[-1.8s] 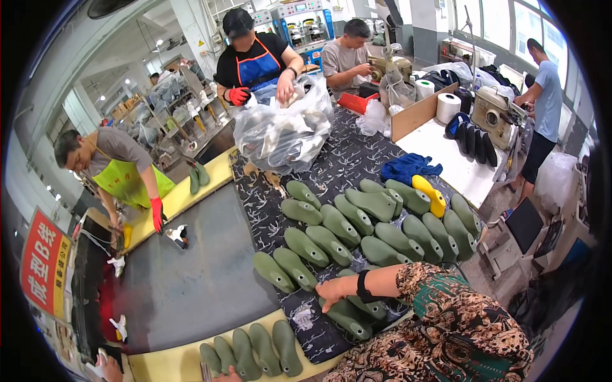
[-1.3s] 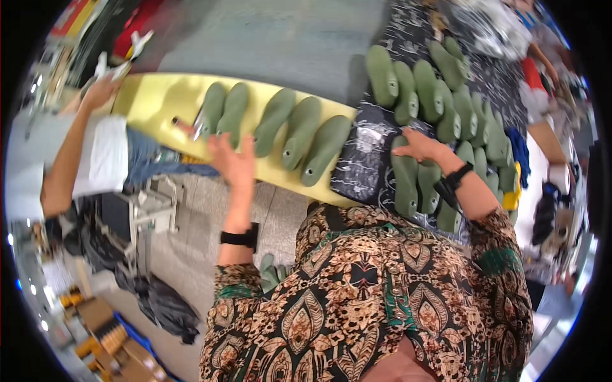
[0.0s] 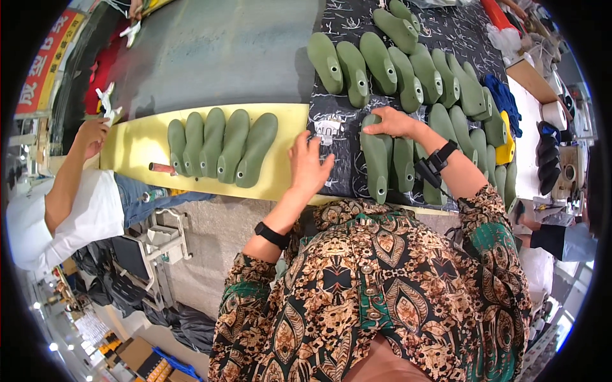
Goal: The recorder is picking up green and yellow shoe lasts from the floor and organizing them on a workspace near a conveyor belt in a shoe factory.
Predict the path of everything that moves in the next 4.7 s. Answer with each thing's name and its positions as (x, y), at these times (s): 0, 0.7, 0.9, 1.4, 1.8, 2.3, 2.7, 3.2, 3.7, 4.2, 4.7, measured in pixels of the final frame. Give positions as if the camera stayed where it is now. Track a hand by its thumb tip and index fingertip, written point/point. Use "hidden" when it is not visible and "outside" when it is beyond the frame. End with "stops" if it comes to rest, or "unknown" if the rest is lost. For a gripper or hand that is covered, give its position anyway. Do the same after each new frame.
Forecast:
green shoe last: (326, 62) (319, 60) (322, 56) (290, 130) (291, 150) (288, 139) stops
green shoe last: (376, 158) (369, 165) (372, 158) (370, 75) outside outside outside stops
green shoe last: (353, 73) (353, 73) (353, 73) (353, 73) (353, 73) (353, 73) (351, 70) (345, 28) outside outside outside
left hand: (329, 156)/(315, 139) (343, 78)/(324, 60) (340, 76)/(324, 52) (302, 159)/(288, 134) (302, 177)/(288, 158) (301, 168)/(285, 147) (364, 102)/(342, 76) (348, 97)/(325, 78) (376, 127)/(366, 113) (377, 131)/(368, 115) (371, 118)/(362, 102)
right hand: (364, 131)/(369, 114) (353, 148)/(362, 127) (355, 141)/(365, 121) (386, 70)/(391, 64) outside/(323, 5) (340, 37)/(342, 32) (340, 60)/(342, 48) (369, 13)/(369, 27) outside outside (413, 15)/(417, 17)

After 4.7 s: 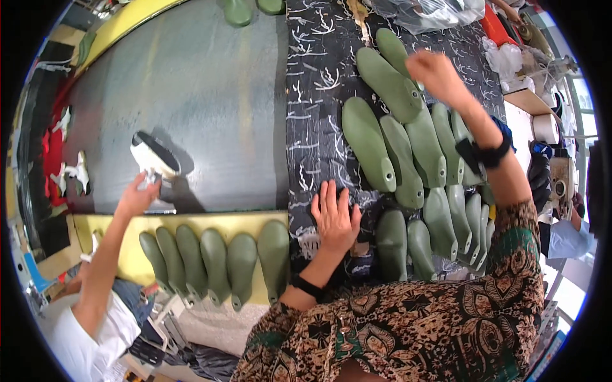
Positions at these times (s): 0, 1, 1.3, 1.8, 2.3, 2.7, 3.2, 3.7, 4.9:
green shoe last: (368, 143) (307, 235) (303, 228) (307, 235) (306, 233) (307, 228) (304, 233) (309, 241) (309, 241)
green shoe last: (403, 160) (353, 171) (345, 190) (294, 45) (253, 4) stops
green shoe last: (388, 84) (388, 84) (388, 84) (388, 84) (388, 84) (380, 81) (336, 106) (305, 161) (317, 163)
green shoe last: (395, 52) (395, 52) (395, 52) (395, 52) (395, 52) (396, 55) (361, 81) (266, 13) (266, 13)
left hand: (356, 207)/(345, 189) (320, 262)/(313, 242) (329, 249)/(319, 234) (329, 263)/(325, 248) (322, 263)/(323, 249) (319, 256)/(319, 243) (322, 249)/(319, 235) (358, 191)/(338, 175) (351, 204)/(332, 170)
right hand: (407, 64)/(411, 63) (336, 139)/(360, 112) (360, 139)/(366, 142) (322, 53)/(321, 51) (288, 119)/(287, 115) (387, 102)/(395, 70) (349, 122)/(372, 110) (364, 137)/(371, 125) (282, 28)/(283, 33)

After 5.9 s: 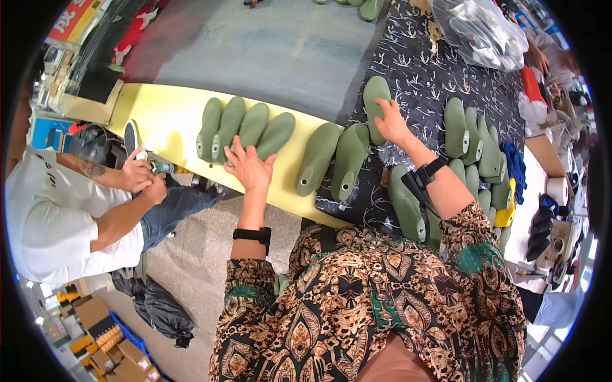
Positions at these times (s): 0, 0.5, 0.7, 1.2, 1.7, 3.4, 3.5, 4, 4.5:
green shoe last: (208, 128) (197, 120) stops
green shoe last: (228, 129) (215, 118) stops
green shoe last: (251, 130) (234, 122) stops
green shoe last: (274, 136) (254, 128) stops
green shoe last: (318, 158) (318, 158) (325, 147) (289, 126) (276, 137) stops
green shoe last: (350, 160) (350, 160) (354, 151) (320, 155) stops
green shoe last: (377, 108) (377, 105) (380, 115) (311, 127) (304, 132) stops
green shoe last: (406, 203) (406, 203) (406, 203) (406, 203) (404, 187) (346, 168) (349, 159) (350, 156) (355, 155)
green shoe last: (436, 208) (436, 208) (436, 208) (436, 208) (432, 195) hidden hidden (372, 9) (372, 9)
white sneaker: hidden hidden hidden hidden hidden (354, 143) (354, 143) (346, 101) (324, 74)
left hand: (271, 158)/(253, 152) (335, 165)/(308, 153) (349, 176)/(332, 167) (298, 139)/(287, 129) (413, 217)/(410, 188) (349, 202)/(356, 181) (346, 197)/(353, 176) (349, 189)/(356, 172) (350, 182)/(355, 166)
right hand: (379, 118)/(377, 98) (380, 116)/(377, 97) (379, 126)/(378, 106) (316, 165)/(320, 141) (424, 200)/(436, 202) (360, 46)/(357, 48) (350, 67)/(348, 69) (362, 89)/(361, 82) (451, 123)/(463, 122)

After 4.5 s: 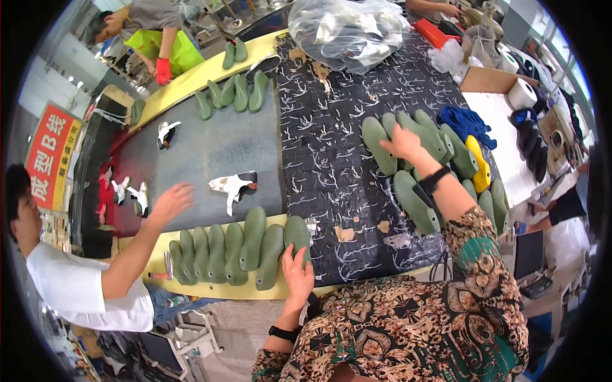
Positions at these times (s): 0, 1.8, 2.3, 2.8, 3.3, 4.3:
green shoe last: (379, 145) (327, 221) (331, 224) (326, 227) (325, 221) (327, 230)
green shoe last: (394, 132) (339, 151) (253, 98) stops
green shoe last: (424, 137) (424, 137) (424, 137) (414, 141) (376, 139) (329, 169)
green shoe last: (435, 132) (435, 132) (435, 132) (429, 128) (393, 123) (363, 190)
left hand: (307, 264)/(304, 248) (337, 237)/(326, 220) (335, 247)/(327, 228) (334, 246)/(326, 227) (334, 239)/(326, 222) (342, 195)/(333, 175)
right hand: (375, 146)/(388, 133) (355, 156)/(352, 158) (254, 126)/(257, 125) (427, 158)/(436, 146) (377, 141)/(389, 134) (353, 166)/(363, 160)

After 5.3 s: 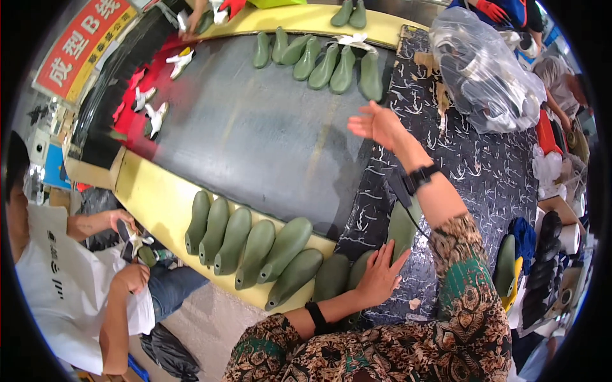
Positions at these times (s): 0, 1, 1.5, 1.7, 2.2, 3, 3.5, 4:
green shoe last: (254, 253) (254, 253) (255, 241) (249, 234) (246, 229) stops
green shoe last: (295, 277) (295, 277) (295, 277) (295, 277) (311, 267) (290, 249) stops
green shoe last: (286, 248) (286, 248) (280, 247) (271, 242) (266, 242) stops
green shoe last: (331, 278) (331, 278) (331, 278) (331, 278) (331, 278) (314, 264) (317, 262) (313, 275)
green shoe last: (361, 269) (361, 269) (361, 269) (361, 269) (361, 269) (338, 260) (340, 262) (340, 253)
green shoe last: (403, 225) (406, 223) (406, 223) (406, 223) (406, 223) (406, 223) (413, 214) (373, 251)
left hand: (397, 276)/(407, 249) (268, 258)/(251, 247) (269, 266)/(256, 262) (261, 260)/(249, 256) (306, 289)/(293, 275) (316, 281)/(308, 268) (318, 278)/(313, 265) (331, 270)/(335, 256)
right hand: (374, 102)/(365, 109) (403, 271)/(414, 264) (402, 269)/(412, 259) unknown

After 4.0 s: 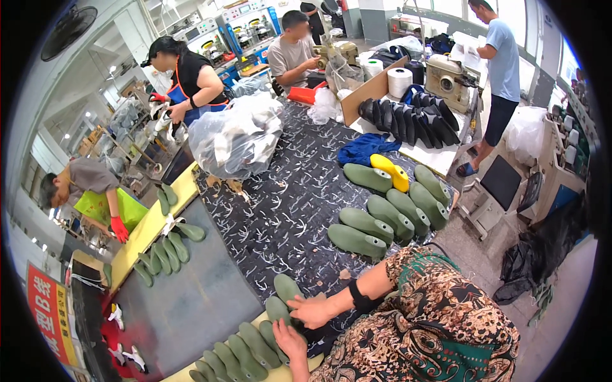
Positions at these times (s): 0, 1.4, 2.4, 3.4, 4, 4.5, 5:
green shoe last: (357, 241) (305, 275) (319, 279) (319, 281) (314, 278) (316, 279) (308, 279)
green shoe last: (366, 224) (332, 283) (260, 235) (196, 228) stops
green shoe last: (367, 178) (367, 178) (367, 178) (367, 178) (373, 170) (341, 176) (308, 254)
yellow shoe last: (390, 172) (390, 172) (390, 172) (390, 172) (392, 166) (367, 178) (334, 257)
left hand: (290, 327)/(281, 319) (318, 291)/(315, 281) (336, 296)/(327, 283) (336, 303)/(330, 291) (331, 298)/(327, 287) (332, 296)/(329, 286) (327, 296)/(319, 285)
right hand: (309, 323)/(295, 316) (321, 267)/(321, 248) (267, 231)/(269, 235) (310, 214)/(307, 211) (393, 175)/(397, 160) (358, 176)/(367, 167) (338, 256)/(343, 245)

